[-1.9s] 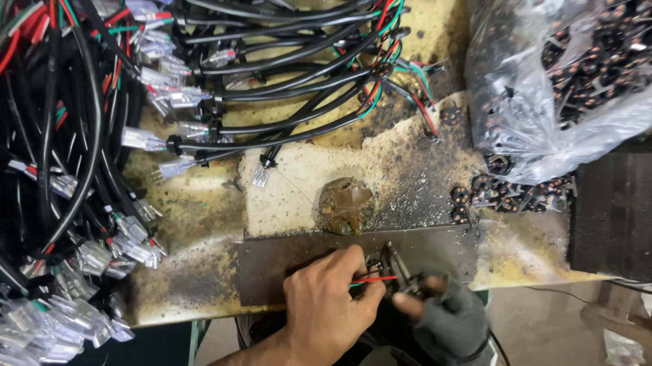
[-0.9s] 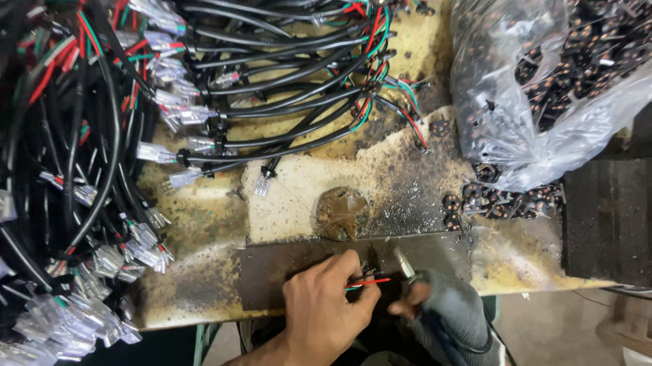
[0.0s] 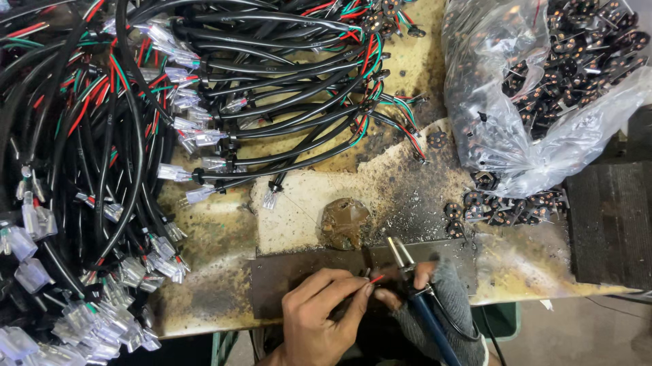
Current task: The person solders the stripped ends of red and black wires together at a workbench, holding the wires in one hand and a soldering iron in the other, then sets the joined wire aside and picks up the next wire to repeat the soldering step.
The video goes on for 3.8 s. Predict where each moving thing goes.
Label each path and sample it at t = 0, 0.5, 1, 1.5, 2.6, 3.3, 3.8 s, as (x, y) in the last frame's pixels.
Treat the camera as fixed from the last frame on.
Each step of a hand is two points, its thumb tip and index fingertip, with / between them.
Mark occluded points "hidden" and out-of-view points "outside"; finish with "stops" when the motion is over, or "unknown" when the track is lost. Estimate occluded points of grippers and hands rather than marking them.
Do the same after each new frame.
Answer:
blue-handled soldering iron: (420, 303) (434, 297) (444, 286) (415, 294) (394, 301) (398, 312) (401, 308)
black cable with red and green wires: (365, 284) (377, 292) (356, 270) (375, 280) (348, 280) (335, 280) (339, 280)
small black socket with copper contacts: (368, 272) (374, 275) (381, 278) (376, 270) (360, 264) (349, 263) (353, 263)
left hand: (365, 287)/(361, 279) (379, 289)/(375, 284) (369, 255)/(356, 263) (381, 285)/(380, 281) (361, 272)/(351, 272) (348, 272)/(339, 271) (350, 273)/(341, 273)
right hand: (395, 299)/(414, 282) (396, 285)/(429, 272) (429, 304)/(439, 269) (426, 271)/(414, 279) (389, 307)/(395, 293) (402, 309)/(408, 320) (387, 303)/(386, 299)

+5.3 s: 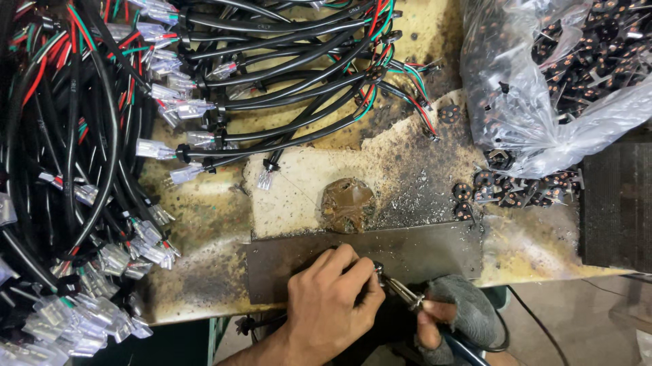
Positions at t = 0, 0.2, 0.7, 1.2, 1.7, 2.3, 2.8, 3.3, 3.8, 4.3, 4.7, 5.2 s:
blue-handled soldering iron: (433, 317) (434, 316) (431, 307) (430, 308) (422, 294) (444, 278) (496, 239) (464, 247) (438, 282) (405, 266) (440, 257) (426, 268)
black cable with red and green wires: (363, 290) (360, 289) (358, 284) (359, 284) (356, 269) (363, 282) (355, 280) (356, 276) (347, 286) (351, 275) (365, 262) (372, 259)
small black socket with copper contacts: (378, 268) (376, 268) (375, 263) (374, 263) (371, 249) (376, 264) (368, 264) (368, 263) (361, 275) (363, 261) (376, 243) (380, 250)
left hand: (375, 278)/(363, 279) (372, 277)/(362, 279) (369, 276)/(360, 273) (370, 274)/(362, 274) (366, 261)/(358, 259) (371, 274)/(362, 272) (362, 275)/(353, 270) (361, 271)/(353, 267) (356, 280)/(347, 276) (356, 269)/(348, 264) (371, 258)/(362, 253) (380, 264)/(366, 261)
right hand: (423, 305)/(431, 296) (426, 309)/(435, 299) (417, 295)/(420, 282) (416, 303)/(415, 299) (417, 292)/(424, 278) (425, 288)/(440, 268) (551, 192)/(499, 196) (468, 214)/(459, 202) (426, 255)/(430, 248) (415, 261)/(411, 247) (401, 240)/(441, 228) (393, 253)/(427, 240)

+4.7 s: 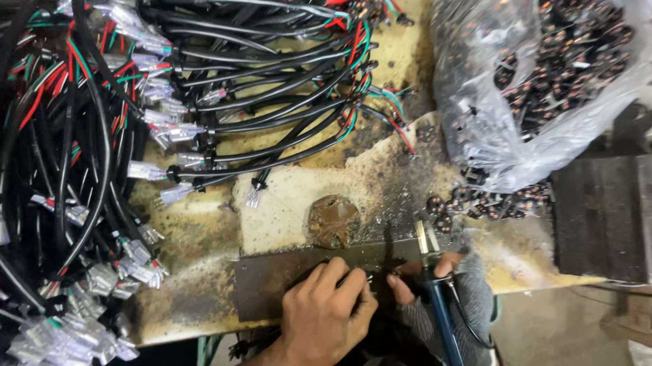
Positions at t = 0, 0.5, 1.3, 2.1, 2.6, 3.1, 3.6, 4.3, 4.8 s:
blue-handled soldering iron: (434, 290) (421, 300) (419, 292) (428, 298) (419, 292) (416, 274) (415, 265) (418, 267) (436, 278)
black cable with red and green wires: hidden hidden hidden hidden hidden hidden hidden outside (394, 275)
bunch of black cables with sockets: (265, 89) (265, 89) (265, 89) (273, 28) outside outside outside outside outside
small black socket with copper contacts: hidden (400, 289) (394, 279) (389, 288) (380, 284) (379, 264) (375, 264) (381, 262) (382, 270)
left hand: (364, 291)/(354, 287) (372, 298)/(358, 296) (148, 238)/(133, 237) (278, 109)/outside (270, 38)/outside unknown
right hand: (394, 271)/(434, 258) (386, 284)/(420, 271) (382, 290)/(418, 277) (389, 285)/(429, 275) (385, 280)/(421, 266) (387, 278)/(419, 261) (388, 265)/(416, 246) (405, 260)/(418, 240) (400, 273)/(430, 258)

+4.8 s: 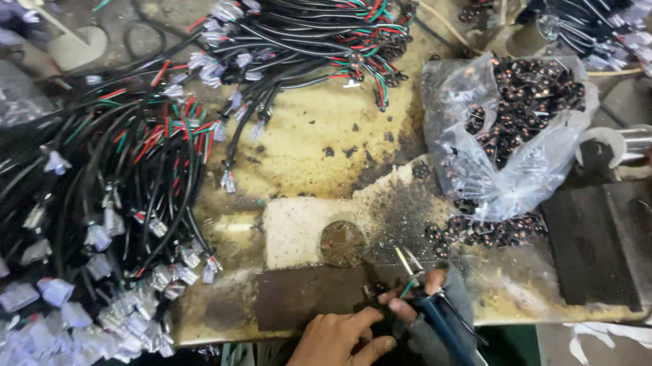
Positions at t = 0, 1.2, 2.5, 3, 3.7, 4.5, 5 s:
blue-handled soldering iron: (433, 306) (414, 303) (412, 310) (388, 319) (422, 334) (414, 335) (424, 351)
black cable with red and green wires: (392, 300) (356, 318) (305, 259) (323, 300) (315, 271) (313, 278) (325, 303)
small black socket with copper contacts: (379, 291) (356, 286) (360, 280) (353, 286) (335, 289) stops
left hand: (381, 347)/(371, 332) (350, 319)/(346, 304) (318, 252)/(312, 255) (337, 295)/(329, 298) (321, 266)/(316, 266) (327, 271)/(318, 276) (341, 302)/(334, 300)
right hand: (401, 301)/(427, 287) (378, 307)/(407, 284) (407, 294)/(409, 297) (397, 290)/(382, 310) (407, 325)/(423, 314) (399, 323)/(416, 318) (413, 334)/(423, 323)

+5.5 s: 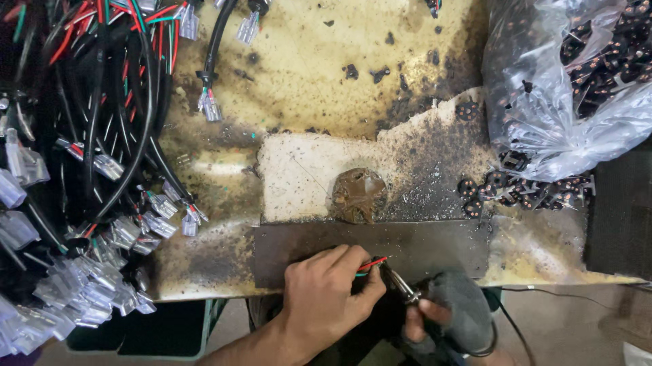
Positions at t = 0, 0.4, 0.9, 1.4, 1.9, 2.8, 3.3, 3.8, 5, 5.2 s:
blue-handled soldering iron: (426, 311) (432, 309) (431, 315) (435, 314) (443, 310) (418, 295) (442, 300) (432, 274) (433, 283) (427, 291)
black cable with red and green wires: (363, 269) (362, 267) (361, 267) (361, 266) (363, 267) (364, 267) (368, 266) (375, 258) (336, 255) (352, 268)
small black socket with copper contacts: (381, 272) hidden hidden hidden hidden hidden hidden hidden (374, 260) (382, 270)
left hand: (378, 270)/(362, 268) (377, 268)/(360, 267) (377, 267)/(361, 265) (376, 267)/(361, 265) (378, 267)/(362, 265) (377, 266)/(361, 265) (380, 268)/(364, 264) (379, 264)/(375, 257) (356, 235)/(342, 245) (364, 256)/(356, 258)
right hand: (412, 308)/(415, 315) (428, 301)/(435, 300) (418, 305)/(421, 310) (430, 310)/(435, 308) (435, 301)/(448, 294) (405, 304)/(423, 296) (426, 280)/(425, 277) (390, 260)/(425, 253) (390, 271)/(426, 256) (381, 283)/(425, 271)

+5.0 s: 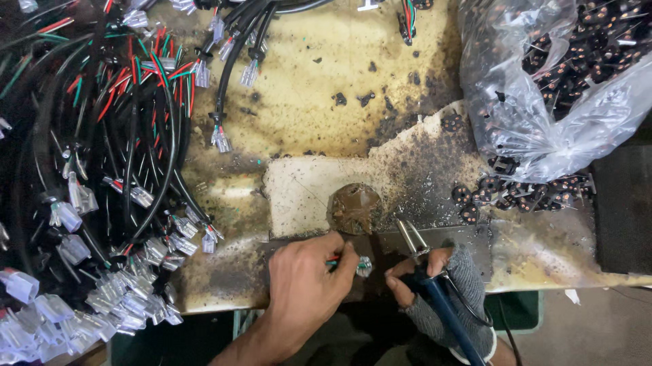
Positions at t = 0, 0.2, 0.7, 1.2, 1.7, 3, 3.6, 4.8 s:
blue-handled soldering iron: (433, 290) (427, 298) (414, 293) (413, 293) (411, 294) (427, 310) (408, 315) (430, 328)
black cable with red and green wires: (334, 264) (349, 276) (351, 257) (364, 265) (369, 261) (359, 274) stops
small black socket with copper contacts: (364, 266) (371, 275) (362, 251) (374, 260) (375, 256) (369, 266) (361, 261) (366, 262)
left hand: (350, 245)/(339, 255) (360, 264)/(353, 267) (349, 249)/(342, 251) (362, 258)/(356, 263) (366, 265)/(359, 258) (366, 270)/(354, 270) (361, 271)/(347, 266) (364, 271)/(353, 265)
right hand: (392, 280)/(424, 264) (383, 292)/(422, 277) (380, 281)/(402, 270) (390, 280)/(402, 271) (387, 275)/(399, 271) (404, 304)/(417, 288) (401, 313)/(409, 295) (411, 321)/(416, 316)

